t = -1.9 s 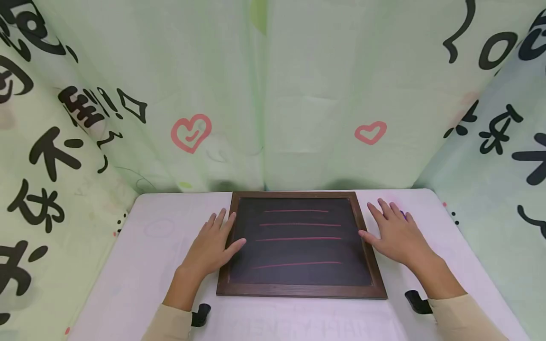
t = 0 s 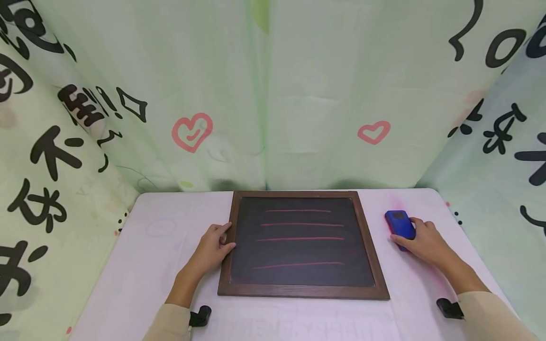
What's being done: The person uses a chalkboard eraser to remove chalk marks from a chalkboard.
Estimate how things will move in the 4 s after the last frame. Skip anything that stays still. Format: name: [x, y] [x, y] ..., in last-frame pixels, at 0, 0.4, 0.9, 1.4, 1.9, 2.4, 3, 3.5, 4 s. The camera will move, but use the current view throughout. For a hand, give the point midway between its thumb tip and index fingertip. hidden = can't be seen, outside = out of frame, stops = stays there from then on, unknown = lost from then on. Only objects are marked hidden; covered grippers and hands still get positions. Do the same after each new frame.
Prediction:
blue chalkboard eraser: [400, 228] [400, 229] [399, 228] [398, 219] [386, 210] [374, 203] [358, 205] [346, 205] [334, 204]
right hand: [407, 227] [407, 227] [407, 227] [405, 219] [393, 211] [382, 203] [365, 203] [353, 203] [341, 203]

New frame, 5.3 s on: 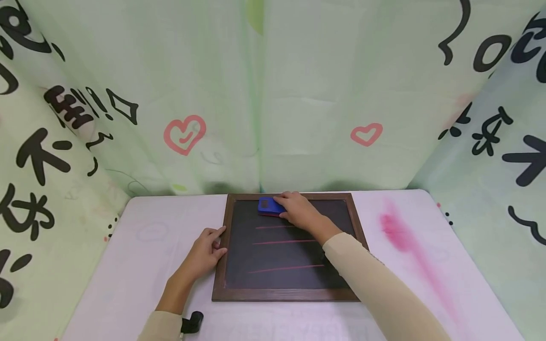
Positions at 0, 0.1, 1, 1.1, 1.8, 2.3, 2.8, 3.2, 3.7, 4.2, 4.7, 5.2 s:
blue chalkboard eraser: [276, 207] [271, 207] [249, 207] [251, 207] [291, 209] [323, 209] [330, 210] [322, 209] [296, 208] [273, 208] [253, 211] [255, 211]
right hand: [283, 205] [278, 205] [258, 206] [260, 206] [299, 207] [331, 208] [338, 209] [331, 208] [305, 206] [282, 205] [263, 209] [266, 209]

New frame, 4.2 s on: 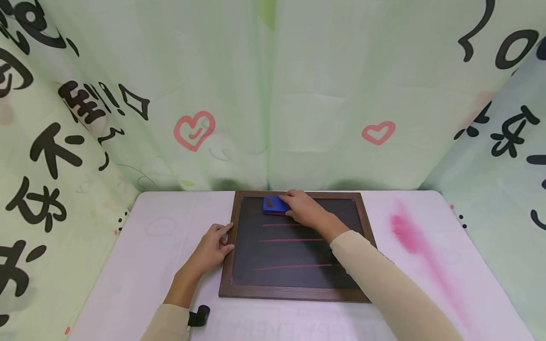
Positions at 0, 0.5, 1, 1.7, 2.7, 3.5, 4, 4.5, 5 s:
blue chalkboard eraser: [281, 206] [260, 208] [262, 208] [299, 207] [338, 211] [335, 221] [320, 217] [297, 214] [271, 212]
right hand: [289, 203] [270, 206] [273, 207] [308, 205] [347, 211] [344, 220] [329, 216] [307, 213] [281, 212]

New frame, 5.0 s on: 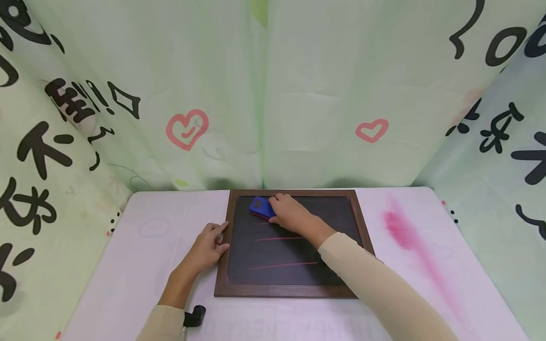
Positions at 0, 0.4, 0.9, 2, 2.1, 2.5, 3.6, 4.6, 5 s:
blue chalkboard eraser: [266, 210] [254, 211] [249, 219] [293, 220] [298, 220] [325, 219] [321, 217] [265, 217] [250, 221]
right hand: [277, 210] [266, 211] [261, 218] [303, 217] [307, 217] [334, 217] [329, 215] [274, 215] [260, 218]

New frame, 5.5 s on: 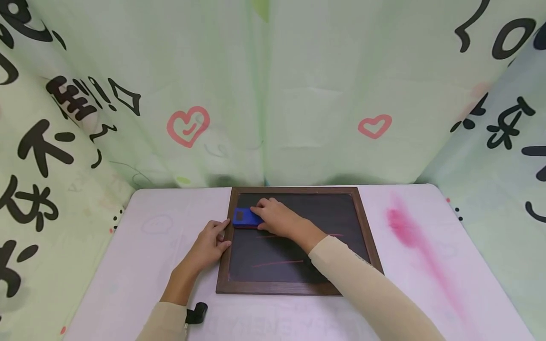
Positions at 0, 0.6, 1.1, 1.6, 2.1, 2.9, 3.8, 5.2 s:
blue chalkboard eraser: [252, 218] [272, 217] [301, 215] [328, 214] [337, 216] [336, 227] [309, 228] [250, 229]
right hand: [262, 217] [282, 215] [310, 213] [338, 213] [346, 216] [346, 228] [320, 227] [261, 227]

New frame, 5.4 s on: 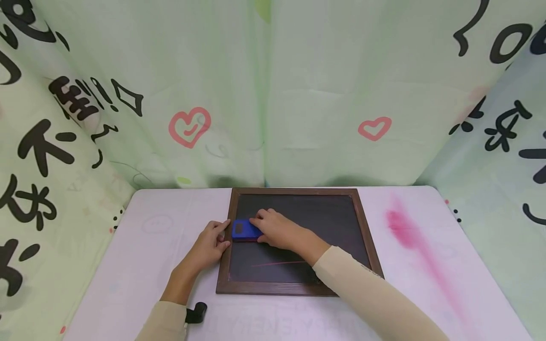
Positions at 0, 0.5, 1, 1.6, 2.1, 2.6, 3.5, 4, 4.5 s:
blue chalkboard eraser: [250, 230] [255, 237] [278, 237] [322, 236] [342, 238] [333, 237] [276, 232] [254, 233] [249, 237]
right hand: [261, 229] [267, 233] [289, 234] [332, 233] [352, 236] [342, 235] [286, 230] [265, 232] [261, 234]

